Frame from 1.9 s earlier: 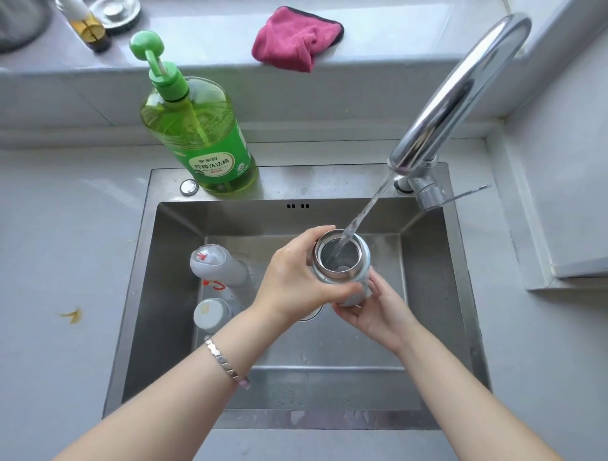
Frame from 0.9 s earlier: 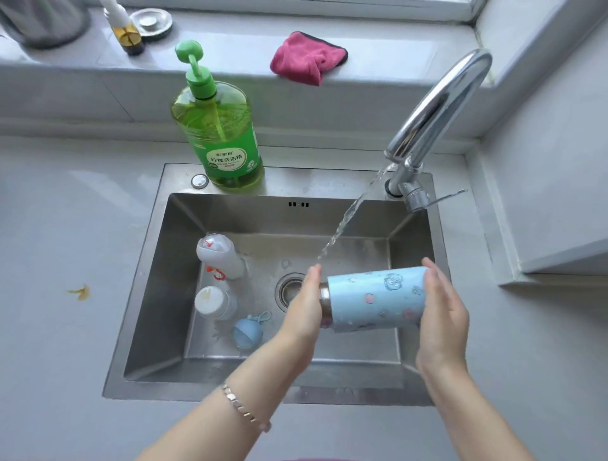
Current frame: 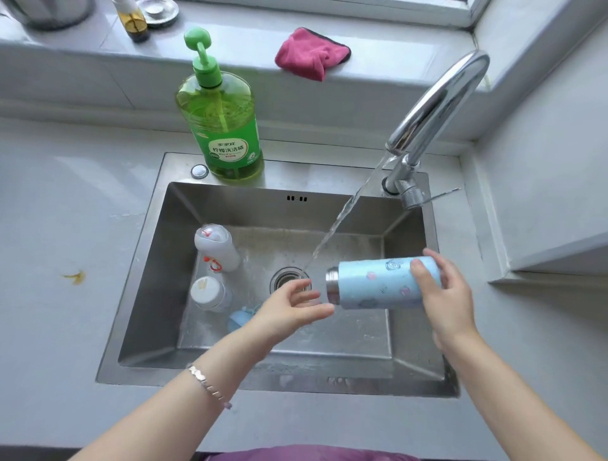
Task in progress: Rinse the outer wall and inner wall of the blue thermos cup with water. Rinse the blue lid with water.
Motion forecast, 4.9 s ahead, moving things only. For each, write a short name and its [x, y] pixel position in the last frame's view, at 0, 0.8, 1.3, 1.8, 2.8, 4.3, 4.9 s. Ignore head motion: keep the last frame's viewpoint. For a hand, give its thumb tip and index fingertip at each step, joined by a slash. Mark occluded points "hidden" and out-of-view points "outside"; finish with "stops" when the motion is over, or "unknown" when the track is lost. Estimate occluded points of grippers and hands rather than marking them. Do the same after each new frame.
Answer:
blue thermos cup: [384, 283] [341, 228] [365, 298] [352, 357] outside [65, 191] [65, 191]
blue lid with loop strap: [241, 319] [241, 319] [241, 319] [241, 319] [241, 319] [312, 258] [327, 229]
left hand: [336, 311]/[316, 284] [344, 264]/[330, 217] [234, 324]/[236, 316] [167, 353]/[173, 340] [4, 309]/[21, 298] [284, 255]/[285, 239] [314, 209]/[330, 208]
right hand: [406, 259]/[416, 247] [316, 270]/[337, 224] [354, 313]/[355, 270] [357, 361]/[361, 327] [14, 228]/[46, 185] [299, 259]/[309, 244] [322, 212]/[324, 209]

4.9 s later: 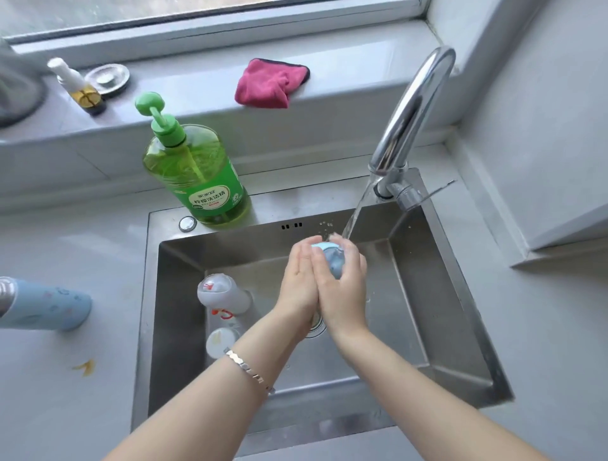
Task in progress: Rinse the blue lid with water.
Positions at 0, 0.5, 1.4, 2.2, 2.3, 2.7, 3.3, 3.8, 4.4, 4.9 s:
blue lid with loop strap: [329, 259] [337, 265] [335, 274] [359, 270] [362, 275] [376, 269] [334, 259] [348, 261] [233, 338] outside
left hand: [310, 243]/[327, 238] [364, 288]/[334, 219] [344, 295]/[330, 235] [334, 251]/[343, 258] [343, 247]/[350, 257] [339, 227]/[340, 236] [311, 243]/[317, 240] [344, 274]/[328, 237] [229, 370]/[218, 306] outside
right hand: [320, 245]/[321, 240] [336, 244]/[324, 243] [343, 263]/[341, 248] [362, 288]/[345, 252] [369, 293]/[349, 257] [393, 280]/[352, 253] [322, 292]/[332, 236] [332, 295]/[347, 241] [279, 348]/[279, 324] [185, 352]/[184, 341]

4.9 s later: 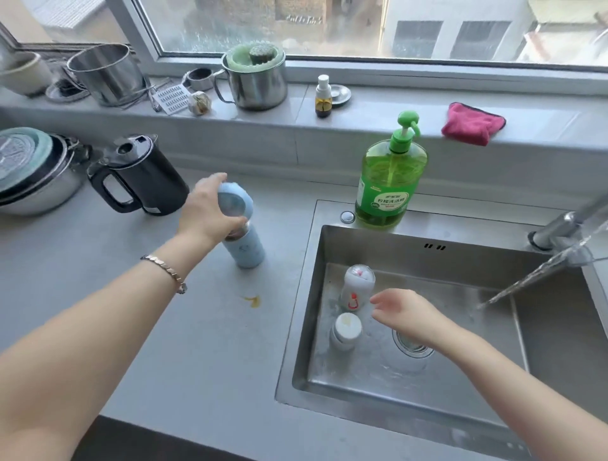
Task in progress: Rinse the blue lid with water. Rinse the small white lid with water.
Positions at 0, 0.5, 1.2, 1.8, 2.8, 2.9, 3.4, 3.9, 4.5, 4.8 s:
blue lid with loop strap: [235, 202] [233, 217] [227, 219] stops
small white lid: [348, 327] [348, 327] [347, 324] [368, 315] [501, 291] [502, 294] [519, 286] [513, 289] [502, 292] [506, 297]
left hand: [246, 217]/[226, 176] [236, 227]/[223, 193] [347, 331]/[345, 302] [389, 330]/[376, 298] [551, 314]/[528, 276] [547, 317]/[530, 283] [516, 251]/[551, 296] [532, 271]/[534, 286] [513, 275]/[525, 282] [453, 281]/[465, 285]
right hand: [372, 310]/[366, 303] [365, 317]/[361, 311] [398, 348]/[394, 341] [454, 359]/[449, 349] [522, 260]/[525, 278] [535, 270]/[519, 280] [538, 286]/[539, 260] [552, 272]/[509, 267] [536, 280]/[510, 274] [533, 283]/[509, 279]

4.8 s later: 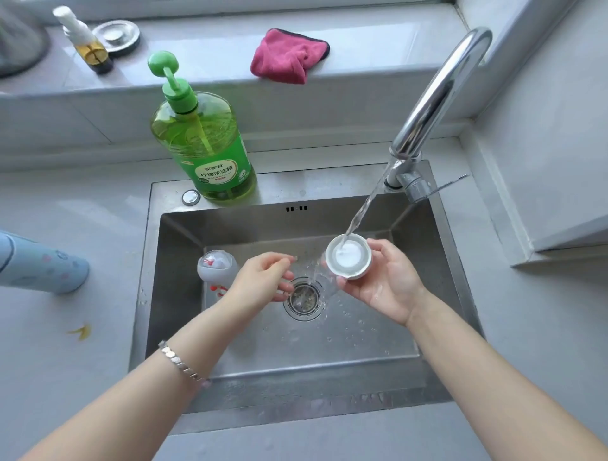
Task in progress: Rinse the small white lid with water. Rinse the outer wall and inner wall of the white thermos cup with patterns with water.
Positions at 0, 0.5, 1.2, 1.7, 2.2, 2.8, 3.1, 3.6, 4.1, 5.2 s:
small white lid: [348, 256] [328, 258] [339, 243] [340, 217] [356, 242] [259, 345] [101, 382] [32, 381] [41, 386] [41, 386]
white patterned thermos cup: [219, 317] [219, 317] [219, 317] [219, 317] [219, 317] [219, 317] [219, 317] [219, 317] [223, 323] [361, 249]
left hand: [285, 257]/[297, 259] [243, 299]/[255, 299] [239, 319]/[251, 320] [241, 327]/[253, 326] [268, 308]/[272, 299] [264, 388]/[241, 323] [122, 390]/[94, 344] [89, 386]/[58, 355] [229, 338]/[212, 299] [324, 221]/[322, 240]
right hand: [357, 242]/[334, 243] [337, 246]/[312, 249] [320, 264]/[335, 211] [324, 216]/[337, 205] [368, 223]/[331, 235] [246, 349]/[258, 321] [143, 365]/[141, 362] [236, 357]/[229, 353] [308, 350]/[300, 347] [375, 228]/[374, 225]

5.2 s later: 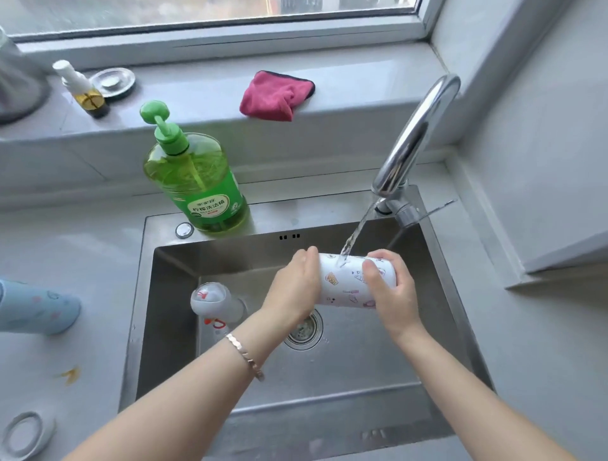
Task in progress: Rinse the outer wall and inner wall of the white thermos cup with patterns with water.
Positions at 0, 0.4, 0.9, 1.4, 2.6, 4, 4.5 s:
white patterned thermos cup: [351, 281] [357, 284] [327, 276] [311, 268] [320, 293] [358, 280] [338, 277]
left hand: [314, 254]/[313, 273] [324, 254]/[316, 263] [292, 256]/[287, 281] [289, 251]/[301, 265] [303, 266]/[322, 281] [361, 305]/[341, 258] [350, 300]/[342, 259]
right hand: [364, 261]/[364, 256] [371, 254]/[367, 260] [349, 248]/[339, 257] [333, 238]/[325, 254] [302, 268]/[296, 251] [372, 275]/[353, 272] [316, 314]/[337, 264]

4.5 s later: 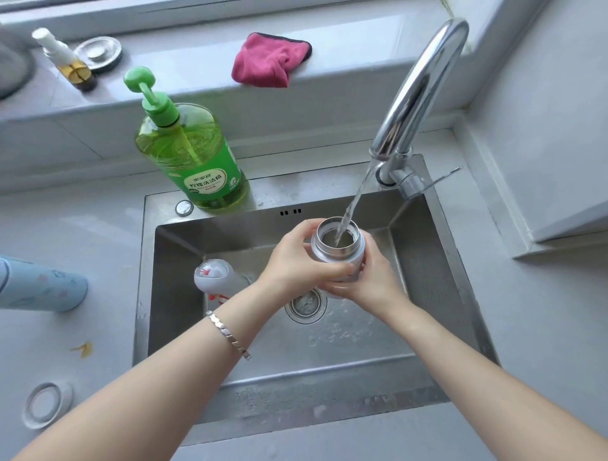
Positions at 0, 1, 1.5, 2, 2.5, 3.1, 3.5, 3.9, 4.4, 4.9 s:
white patterned thermos cup: [338, 248] [341, 262] [374, 296] [377, 302] [330, 269] [338, 261] [328, 282] [319, 304] [356, 295] [342, 287]
left hand: [351, 270]/[342, 229] [252, 319]/[257, 312] [252, 335]/[257, 330] [255, 328]/[260, 323] [292, 297]/[282, 269] [348, 271]/[336, 230] [269, 241]/[297, 238] [257, 248]/[287, 242] [254, 340]/[258, 330] [351, 307]/[326, 263]
right hand: [317, 286]/[338, 235] [320, 295]/[338, 248] [383, 321]/[379, 278] [371, 330]/[369, 286] [308, 298]/[329, 250] [355, 258]/[329, 259] [349, 257]/[358, 237] [346, 296]/[355, 267] [344, 299]/[343, 251] [369, 275]/[340, 285]

